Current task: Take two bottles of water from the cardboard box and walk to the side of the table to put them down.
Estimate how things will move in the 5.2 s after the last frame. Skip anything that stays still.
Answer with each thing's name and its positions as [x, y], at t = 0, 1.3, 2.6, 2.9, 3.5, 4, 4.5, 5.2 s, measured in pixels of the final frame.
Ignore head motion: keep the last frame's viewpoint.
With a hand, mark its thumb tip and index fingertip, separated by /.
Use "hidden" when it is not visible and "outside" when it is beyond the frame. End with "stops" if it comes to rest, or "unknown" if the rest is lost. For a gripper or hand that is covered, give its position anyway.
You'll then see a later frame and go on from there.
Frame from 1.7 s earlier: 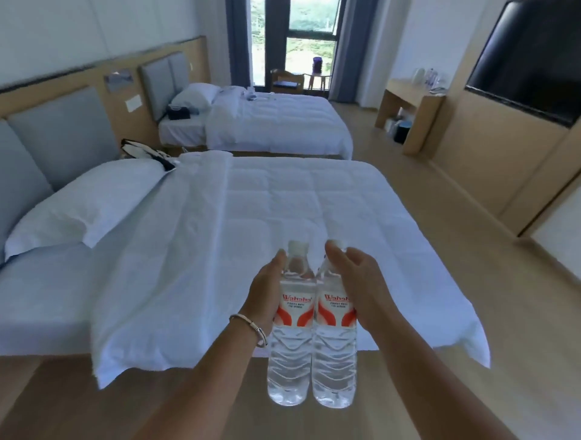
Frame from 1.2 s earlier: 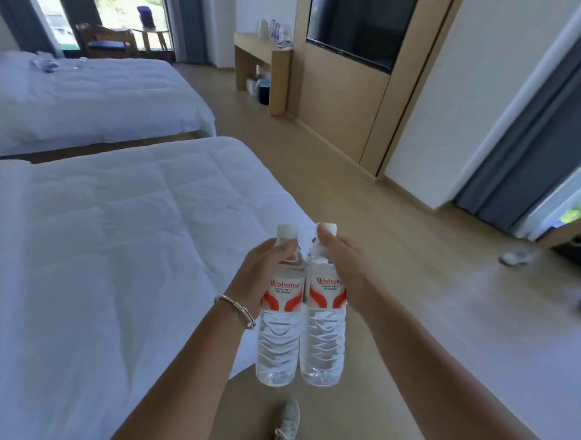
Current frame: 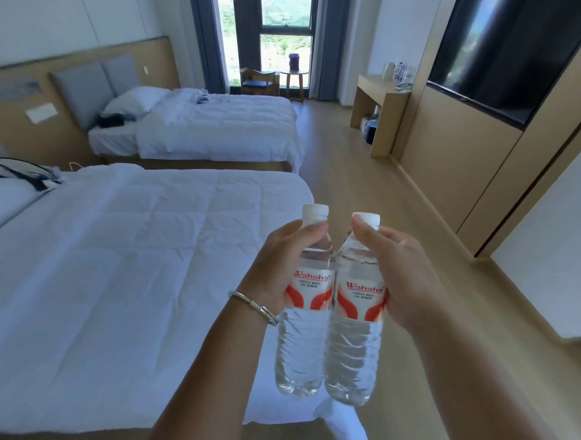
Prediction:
clear water bottle with white cap and red-white label: [306, 304] [467, 167] [437, 98] [413, 88] [390, 84] [377, 72] [363, 68] [343, 58]
clear water bottle with white cap and red-white label: [357, 311] [495, 162] [449, 100] [426, 87] [402, 80] [388, 68] [371, 65] [350, 57]
left hand: [324, 224]/[328, 237] [469, 128]/[463, 139] [443, 77]/[438, 82] [417, 68]/[413, 75] [393, 66]/[390, 72] [380, 55]/[377, 62] [365, 54]/[363, 59] [345, 48]/[345, 50]
right hand: [346, 217]/[344, 241] [482, 120]/[473, 138] [444, 75]/[439, 85] [422, 64]/[417, 75] [399, 60]/[394, 70] [385, 51]/[381, 60] [369, 49]/[366, 58] [348, 44]/[346, 52]

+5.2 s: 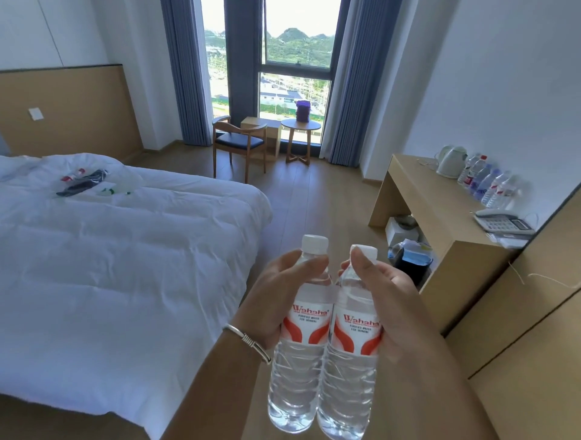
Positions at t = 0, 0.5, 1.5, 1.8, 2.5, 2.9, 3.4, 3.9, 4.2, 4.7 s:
clear water bottle with white cap and red-white label: [301, 336] [312, 227] [329, 159] [340, 154] [380, 141] [397, 142] [415, 136] [437, 142] [451, 151] [457, 169]
clear water bottle with white cap and red-white label: [352, 344] [344, 225] [346, 156] [356, 151] [394, 138] [409, 140] [422, 133] [445, 144] [457, 155] [463, 168]
left hand: [330, 262]/[327, 266] [331, 171]/[330, 178] [341, 125]/[341, 130] [351, 123]/[352, 128] [393, 115]/[393, 121] [410, 119]/[411, 124] [426, 115]/[429, 120] [448, 126]/[449, 127] [459, 138]/[462, 137] [462, 157]/[467, 155]
right hand: [350, 254]/[339, 270] [343, 163]/[336, 183] [347, 120]/[344, 132] [358, 116]/[356, 129] [400, 110]/[397, 121] [416, 115]/[414, 124] [429, 113]/[431, 118] [449, 127]/[452, 131] [461, 142]/[465, 141] [467, 154]/[470, 155]

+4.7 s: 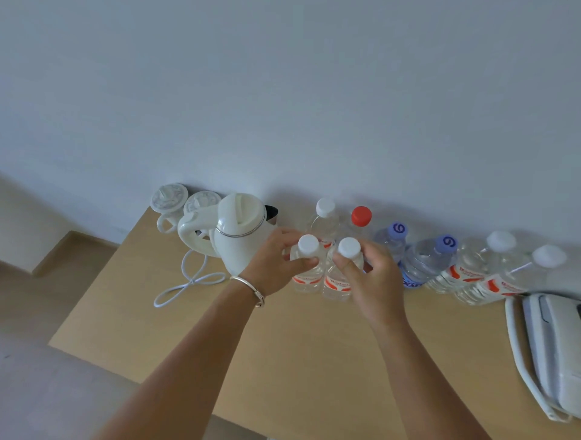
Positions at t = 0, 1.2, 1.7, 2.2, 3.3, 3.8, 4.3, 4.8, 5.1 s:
left hand: [317, 261]/[319, 239] [319, 252]/[312, 203] [519, 395]/[524, 293] unknown
right hand: [335, 253]/[342, 248] [358, 258]/[377, 235] [538, 387]/outside unknown

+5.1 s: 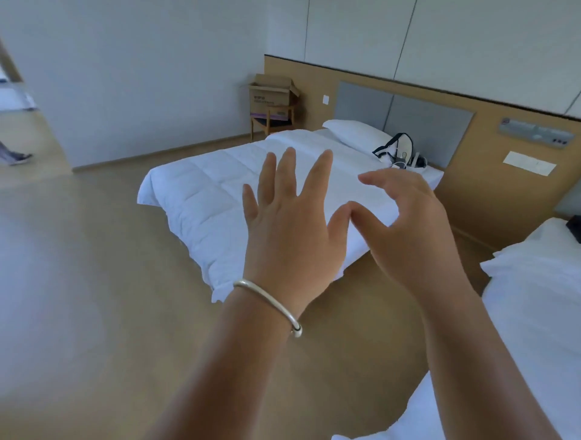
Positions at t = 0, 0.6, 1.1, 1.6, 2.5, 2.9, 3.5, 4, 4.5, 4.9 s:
left hand: [347, 198]/[325, 141] [163, 154]/[146, 127] [156, 127]/[142, 109] [109, 120]/[92, 105] [54, 89]/[42, 79] [49, 75]/[38, 66] [35, 63]/[30, 56] [57, 63]/[55, 58] [104, 54]/[104, 49] [140, 56]/[142, 52]
right hand: [351, 203]/[359, 174] [185, 153]/[190, 142] [173, 121]/[176, 115] [125, 121]/[128, 115] [66, 91]/[71, 91] [60, 78]/[64, 78] [45, 67]/[50, 63] [64, 65]/[72, 67] [112, 59]/[118, 58] [147, 61]/[153, 59]

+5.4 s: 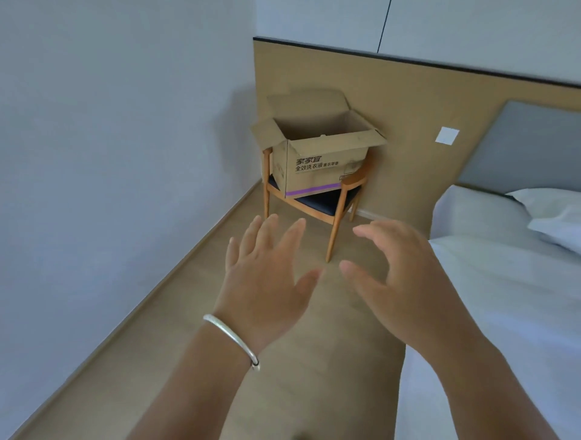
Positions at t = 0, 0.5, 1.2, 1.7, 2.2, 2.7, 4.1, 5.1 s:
water bottle with blue cap and blue-pink label: hidden hidden [284, 148] [284, 148] [284, 148] hidden [300, 145] [276, 89]
water bottle with blue cap and blue-pink label: hidden hidden [315, 146] [315, 146] [315, 146] [312, 143] [309, 154] [289, 101]
left hand: [320, 259]/[303, 209] [347, 178]/[333, 150] [345, 117]/[335, 103] [298, 102]/[292, 94] [297, 111]/[291, 107] [293, 136]/[289, 133] [303, 143]/[299, 144] [268, 78]/[271, 83]
right hand: [343, 262]/[350, 228] [364, 188]/[367, 172] [363, 125]/[363, 117] [320, 102]/[322, 97] [311, 109]/[314, 107] [311, 131]/[311, 128] [306, 139]/[305, 140] [281, 71]/[278, 80]

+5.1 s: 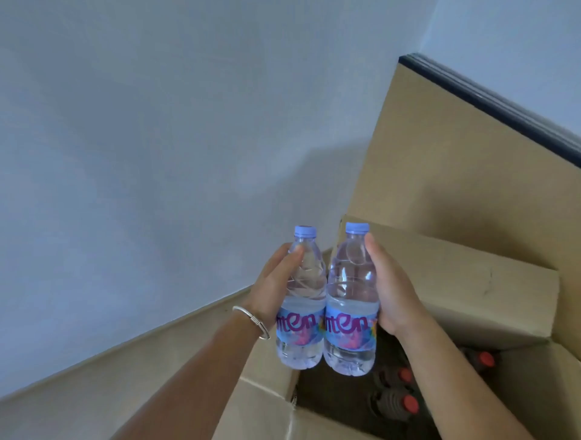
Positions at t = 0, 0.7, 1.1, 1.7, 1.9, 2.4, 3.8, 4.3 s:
water bottle with blue cap and blue-pink label: [301, 299] outside hidden hidden hidden hidden hidden hidden
water bottle with blue cap and blue-pink label: [351, 301] outside outside hidden hidden hidden hidden hidden
left hand: [304, 248]/[313, 257] outside unknown
right hand: [362, 235]/[339, 252] outside unknown

